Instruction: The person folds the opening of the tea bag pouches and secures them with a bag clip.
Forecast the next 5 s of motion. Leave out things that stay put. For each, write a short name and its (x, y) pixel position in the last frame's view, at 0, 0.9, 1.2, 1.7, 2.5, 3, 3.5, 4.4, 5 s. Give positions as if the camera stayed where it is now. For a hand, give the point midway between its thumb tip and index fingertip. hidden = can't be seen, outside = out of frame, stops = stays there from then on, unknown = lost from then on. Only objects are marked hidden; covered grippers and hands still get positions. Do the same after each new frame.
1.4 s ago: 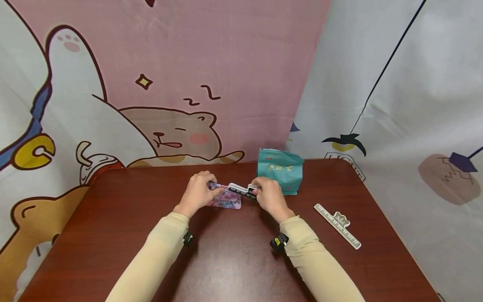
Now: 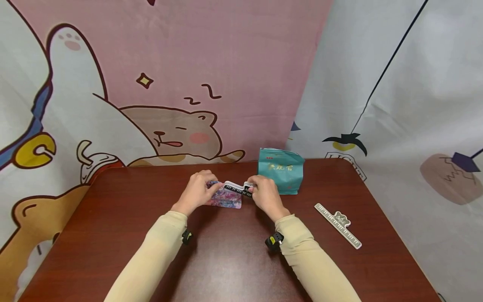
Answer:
black and white bag clip: (242, 190) (239, 190) (239, 190) (238, 190) (236, 189) (236, 189) (235, 188) (231, 186) (230, 186)
right hand: (255, 186) (252, 184) (252, 184) (251, 184) (249, 183) (248, 183) (247, 183) (242, 181) (241, 181)

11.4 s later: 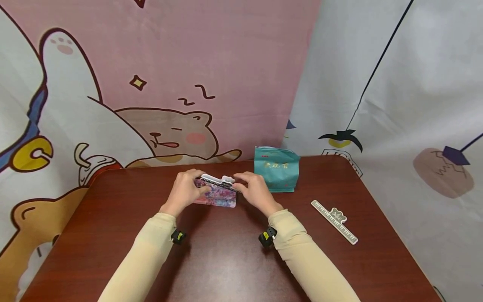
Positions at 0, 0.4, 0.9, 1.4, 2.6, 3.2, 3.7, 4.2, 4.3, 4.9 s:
left hand: (214, 184) (217, 181) (222, 179) (230, 176) (249, 175) (253, 172) (260, 169) (267, 164) (268, 163) (269, 159)
right hand: (238, 181) (247, 179) (257, 179) (270, 176) (295, 177) (302, 171) (303, 169) (304, 165) (304, 164) (305, 160)

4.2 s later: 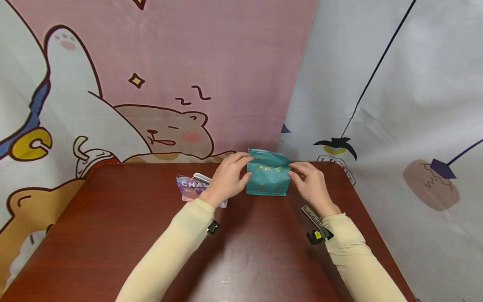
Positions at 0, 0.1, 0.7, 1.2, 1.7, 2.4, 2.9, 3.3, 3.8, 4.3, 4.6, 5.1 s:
left hand: (258, 166) (259, 165) (261, 161) (268, 159) (268, 161) (268, 161) (271, 160) (273, 159) (277, 160) stops

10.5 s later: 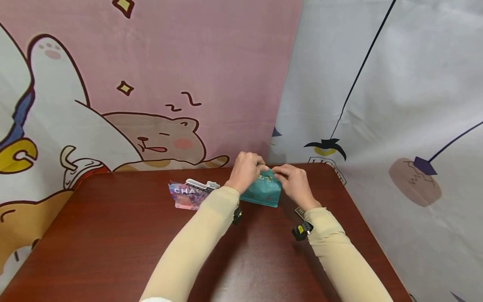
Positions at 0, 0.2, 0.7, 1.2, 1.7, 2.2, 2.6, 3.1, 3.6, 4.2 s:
right hand: (278, 174) (279, 173) (281, 174) (282, 174) (281, 174) (281, 174) (282, 173) (283, 174) (286, 177) (290, 182)

